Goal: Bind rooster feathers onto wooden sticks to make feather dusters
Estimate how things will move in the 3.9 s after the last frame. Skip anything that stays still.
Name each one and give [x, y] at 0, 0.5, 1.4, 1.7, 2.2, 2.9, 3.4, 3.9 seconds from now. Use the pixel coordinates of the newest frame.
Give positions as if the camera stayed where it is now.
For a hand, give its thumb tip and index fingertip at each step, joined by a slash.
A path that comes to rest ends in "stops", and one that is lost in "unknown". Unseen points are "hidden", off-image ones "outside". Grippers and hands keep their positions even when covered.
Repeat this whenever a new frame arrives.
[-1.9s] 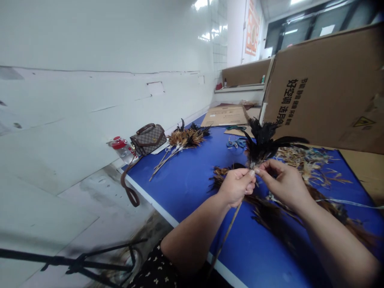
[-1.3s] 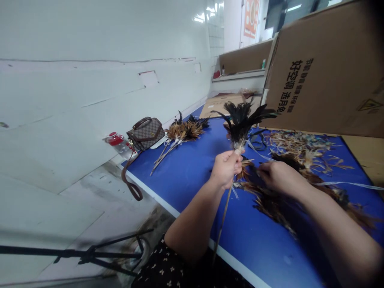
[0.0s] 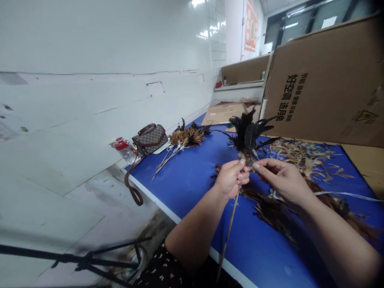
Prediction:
feather duster with black plume on wooden stick: [245, 156] [246, 157] [246, 157] [248, 157] [249, 158] [249, 160] [250, 163] [250, 164]
thin white binding ribbon: [339, 194] [333, 193] [334, 196] [336, 197] [337, 199] [333, 198] [329, 198] [330, 197]
left hand: [250, 159]/[245, 169] [251, 160]/[247, 169] [251, 160]/[246, 169] [253, 161]/[248, 170] [256, 162]/[251, 170] [257, 164]/[251, 174] [256, 165]/[251, 177] [258, 170]/[251, 177]

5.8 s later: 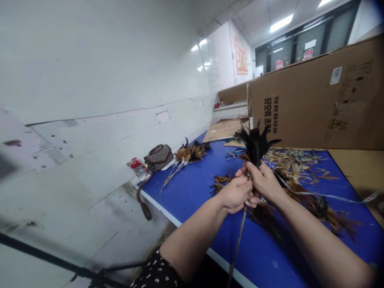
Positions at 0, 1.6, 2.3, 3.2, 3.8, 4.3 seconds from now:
feather duster with black plume on wooden stick: [253, 166] [246, 176] [235, 171] [237, 175] [239, 176] [242, 173]
thin white binding ribbon: hidden hidden [297, 186] [309, 190] [312, 190] [315, 191]
left hand: [264, 181]/[257, 186] [249, 183]/[248, 190] [242, 174]/[240, 182] [241, 174]/[242, 183] [244, 173]/[244, 184] [245, 173]/[245, 184]

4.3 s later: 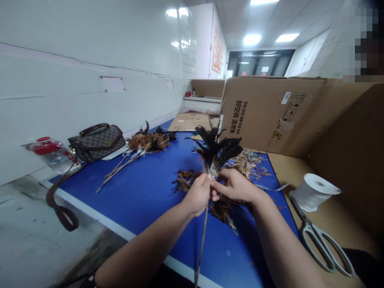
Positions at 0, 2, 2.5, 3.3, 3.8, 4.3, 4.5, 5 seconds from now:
feather duster with black plume on wooden stick: [212, 170] [229, 155] [225, 159] [219, 166] [216, 167] [218, 168] stops
thin white binding ribbon: [270, 189] [267, 187] [267, 187] [264, 186] stops
left hand: [216, 171]/[213, 181] [213, 178]/[218, 169] [219, 175]/[215, 181] [221, 175]/[214, 184] [218, 175]/[213, 185] [221, 179]/[215, 186] [219, 179]/[214, 187] [220, 181]/[215, 191]
right hand: [211, 182]/[214, 184] [213, 162]/[221, 171] [212, 168]/[235, 181] [210, 173]/[231, 180] [207, 173]/[228, 180] [209, 173]/[228, 182] [209, 174]/[223, 182] [209, 176]/[223, 183]

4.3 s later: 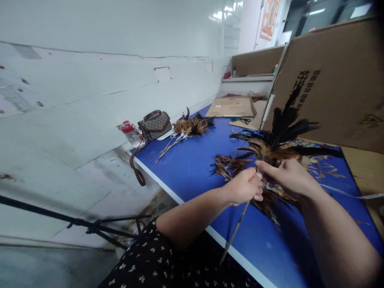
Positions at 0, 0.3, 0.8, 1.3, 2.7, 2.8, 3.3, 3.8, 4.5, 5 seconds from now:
feather duster with black plume on wooden stick: [266, 158] [268, 160] [266, 161] [253, 147] [287, 156] [294, 161] [288, 202] [284, 181] [280, 158] [274, 162]
thin white binding ribbon: [342, 192] [343, 192] [340, 191] [349, 181] hidden hidden [289, 184] [368, 205] [363, 175] [337, 174]
left hand: [271, 171]/[261, 178] [270, 171]/[260, 178] [270, 173]/[261, 183] [260, 152]/[253, 164] [264, 171]/[268, 169] [265, 177]/[271, 179] [270, 196]/[272, 197] unknown
right hand: [254, 162]/[278, 176] [256, 163]/[271, 175] [254, 165]/[272, 176] [281, 146]/[279, 152] unknown

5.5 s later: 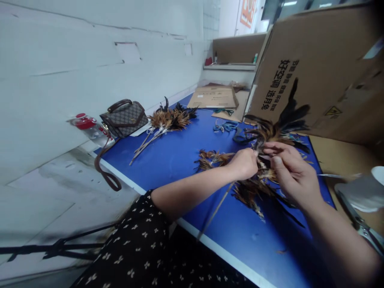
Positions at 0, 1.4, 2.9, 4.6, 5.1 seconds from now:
feather duster with black plume on wooden stick: [262, 146] [271, 178] [298, 139] [281, 130] [293, 148]
thin white binding ribbon: [333, 176] hidden hidden hidden [309, 163]
left hand: [257, 156]/[257, 162] [257, 173]/[258, 177] [282, 146]/[280, 154] [277, 137]/[283, 145] [285, 155]/[291, 160]
right hand: [271, 159]/[265, 165] [282, 171]/[280, 176] [285, 155]/[289, 168] unknown

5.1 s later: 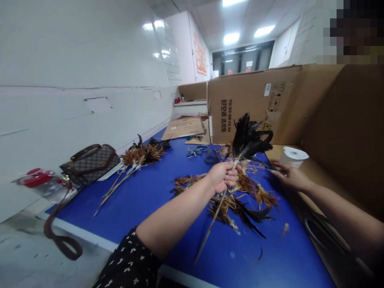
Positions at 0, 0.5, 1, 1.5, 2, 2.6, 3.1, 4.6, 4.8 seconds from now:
feather duster with black plume on wooden stick: [237, 158] [195, 136] [163, 132] [215, 149] [226, 157] [228, 152] [239, 146] [224, 151] [224, 153]
thin white binding ribbon: [261, 166] [241, 153] [241, 165] [227, 157] hidden hidden hidden hidden hidden
left hand: [235, 165]/[238, 168] [196, 144]/[198, 144] [167, 138]/[167, 137] [216, 148]/[221, 158] [225, 158]/[229, 166] [230, 160]/[233, 163] [236, 153]/[237, 158] [224, 149]/[222, 146] [216, 145]/[217, 146]
right hand: [273, 171]/[274, 170] [291, 169]/[293, 172] [294, 171]/[289, 163] [228, 159]/[225, 151] [228, 160]/[232, 165] [232, 157]/[233, 155] [238, 153]/[241, 161] [225, 160]/[229, 170] [226, 160]/[228, 171]

